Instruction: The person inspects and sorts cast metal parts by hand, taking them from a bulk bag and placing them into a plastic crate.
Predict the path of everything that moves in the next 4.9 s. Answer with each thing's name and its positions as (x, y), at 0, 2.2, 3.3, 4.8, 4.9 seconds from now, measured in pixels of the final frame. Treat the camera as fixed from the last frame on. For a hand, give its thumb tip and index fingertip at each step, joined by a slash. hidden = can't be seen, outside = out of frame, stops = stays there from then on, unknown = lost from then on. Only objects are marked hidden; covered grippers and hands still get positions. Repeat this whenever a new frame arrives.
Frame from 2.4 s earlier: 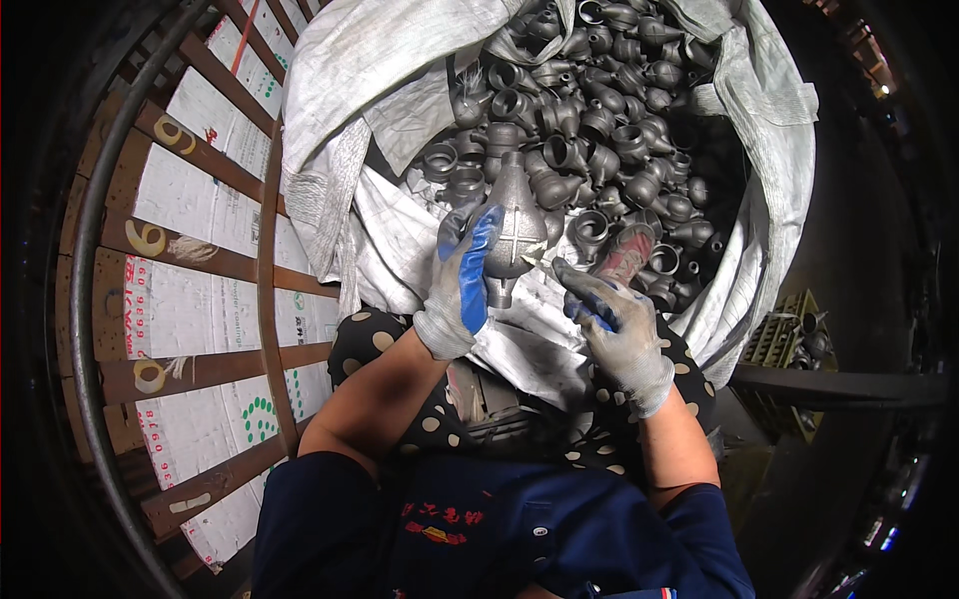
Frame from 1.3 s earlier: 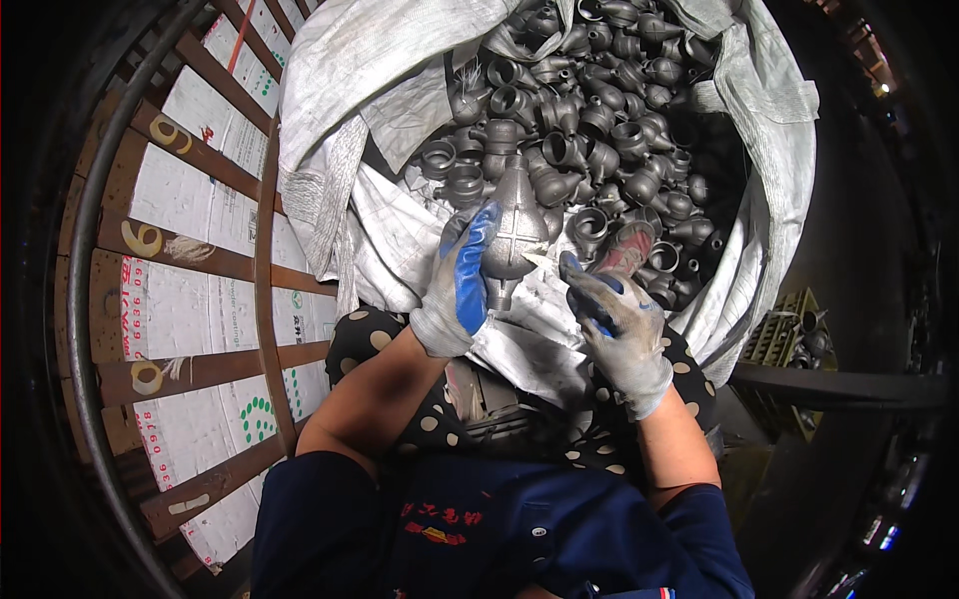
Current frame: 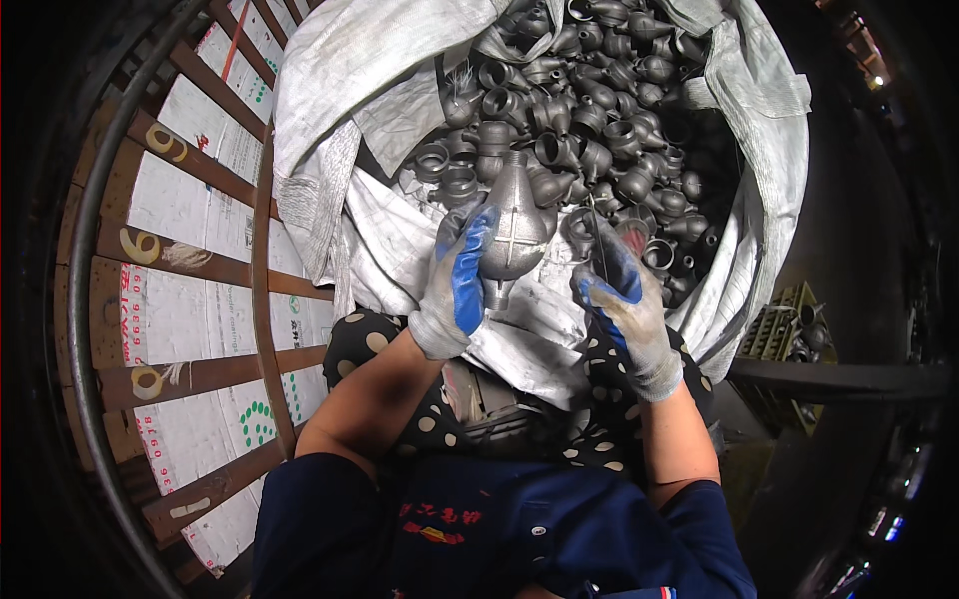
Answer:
gray cast metal valve body: (512, 231) (576, 282) (577, 279) (538, 235) (519, 217)
small metal scraping knife: (598, 243) (660, 228) (657, 231) (617, 234) (610, 243)
left hand: (485, 221)/(494, 202) (556, 279)/(557, 261) (564, 274)/(555, 244) (482, 205)/(496, 201) (428, 163)/(466, 159)
right hand: (577, 280)/(594, 226) (625, 235)/(619, 233) (624, 235)/(620, 236) (605, 257)/(586, 272) (591, 277)/(578, 263)

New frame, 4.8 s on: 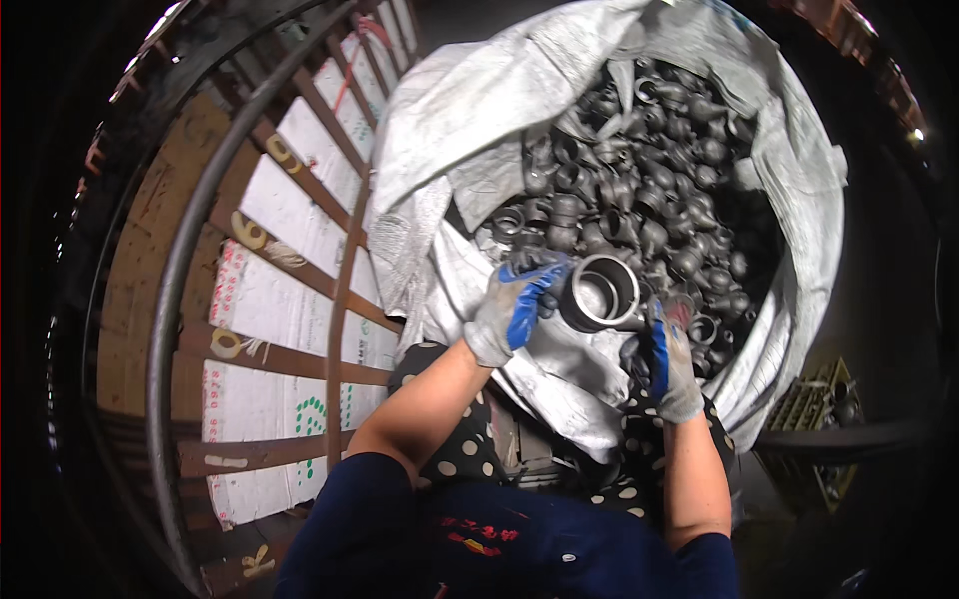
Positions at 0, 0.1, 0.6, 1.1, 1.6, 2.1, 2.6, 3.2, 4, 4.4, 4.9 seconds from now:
gray cast metal valve body: (595, 294) (581, 276) (207, 79) hidden hidden hidden hidden hidden hidden hidden hidden
gray cast metal valve body: (596, 292) (596, 292) (596, 292) (596, 292) (601, 305) (605, 282) (618, 297) (601, 286) (603, 280) (587, 277) (584, 277)
small metal scraping knife: (661, 301) (654, 307) (662, 309) (688, 293) (688, 294) (685, 289) (707, 299) (669, 305) (653, 305) (637, 305) (628, 304)
left hand: (552, 264)/(564, 262) (515, 223)/(545, 224) (178, 67)/(187, 53) (564, 214)/(567, 210) (594, 299)/(592, 298) (582, 262)/(581, 271) (556, 248)/(567, 242) (579, 281)/(589, 253) (575, 254)/(583, 226) (565, 241)/(567, 220) (550, 240)/(556, 225)
right hand: (649, 320)/(632, 333) (635, 335)/(625, 322) (657, 325)/(642, 309) (680, 315)/(663, 296) (676, 315)/(659, 306) (664, 304)/(664, 291) (664, 311)/(659, 304) (629, 325)/(643, 294) (630, 328)/(630, 316) (611, 327)/(616, 301) (604, 328)/(607, 307)

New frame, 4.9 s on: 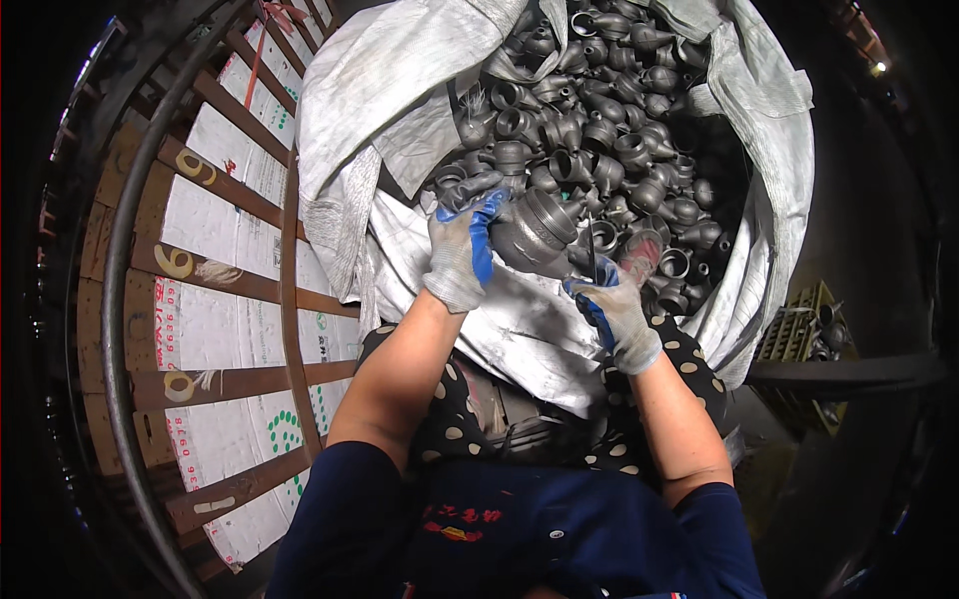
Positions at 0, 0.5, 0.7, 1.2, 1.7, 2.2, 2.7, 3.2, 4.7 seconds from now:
gray cast metal valve body: (533, 232) (542, 236) (543, 232) (547, 233) (539, 240) (545, 246) (587, 283) (581, 268) (561, 251)
small metal scraping knife: (590, 252) (604, 246) (612, 245) (616, 243) (620, 243) (622, 245) (660, 243) (651, 252) (583, 268)
left hand: (492, 195)/(495, 177) (507, 196)/(515, 181) (509, 198)/(519, 177) (520, 203)/(522, 172) (501, 198)/(507, 184) (502, 197)/(508, 198) (565, 306)/(581, 221) (579, 317)/(578, 225) (557, 282)/(555, 217)
right hand: (568, 281)/(568, 257) (585, 288)/(579, 262) (587, 286)/(582, 259) (605, 267)/(597, 264) (611, 259)/(600, 265) (600, 267)/(587, 260) (630, 275)/(623, 255) (638, 273)/(639, 229) (615, 315)/(602, 273)

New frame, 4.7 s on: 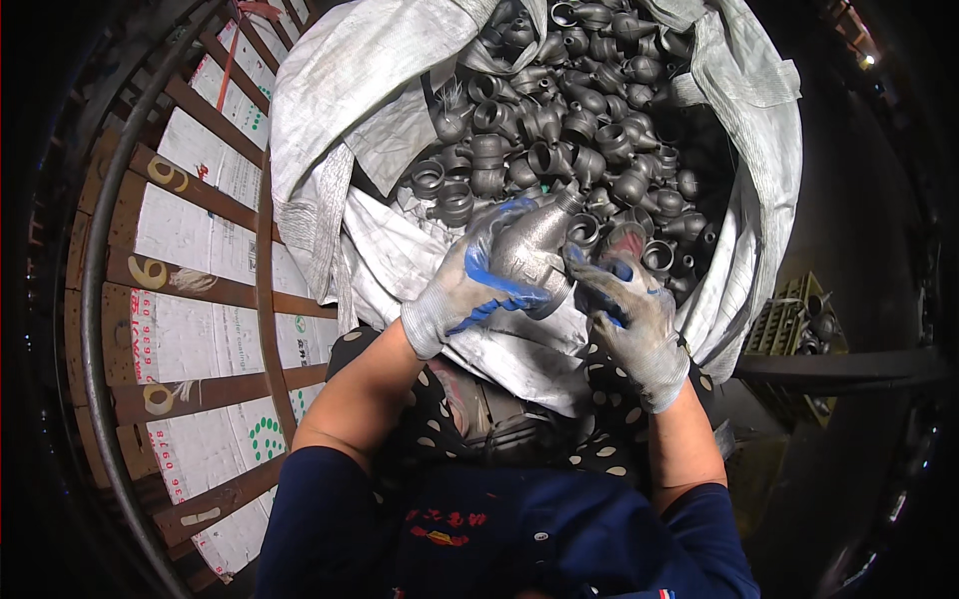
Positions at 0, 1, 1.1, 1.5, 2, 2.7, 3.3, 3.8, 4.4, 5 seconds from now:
gray cast metal valve body: (532, 250) (533, 252) (533, 252) (531, 250) (531, 250) (532, 251) (543, 276) (537, 272) stops
small metal scraping knife: (560, 265) (571, 270) (570, 268) (558, 270) (558, 272) (554, 280) (573, 307) (572, 293) (562, 287) (557, 293)
left hand: (532, 281)/(530, 212) (538, 301)/(525, 207) (545, 305)/(527, 206) (545, 299)/(526, 207) (541, 299)/(524, 207) (543, 308)/(528, 209) (539, 326)/(545, 230) (541, 324)/(537, 225) (543, 317)/(549, 231) (538, 318)/(538, 221)
right hand: (595, 313)/(580, 270) (604, 308)/(600, 270) (605, 307)/(599, 267) (602, 312)/(580, 274) (600, 312)/(582, 278) (608, 317)/(584, 283) (616, 316)/(595, 297) (614, 317)/(596, 294) (604, 316)/(592, 291) (603, 320)/(589, 293)

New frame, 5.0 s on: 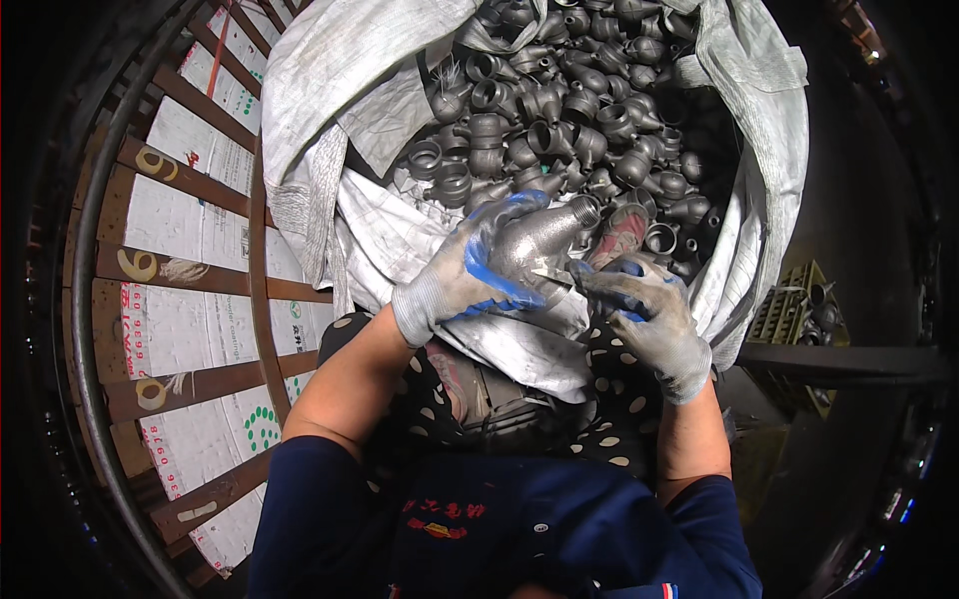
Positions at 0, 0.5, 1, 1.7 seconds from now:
small metal scraping knife: (557, 276) (560, 273) (562, 268) (575, 287)

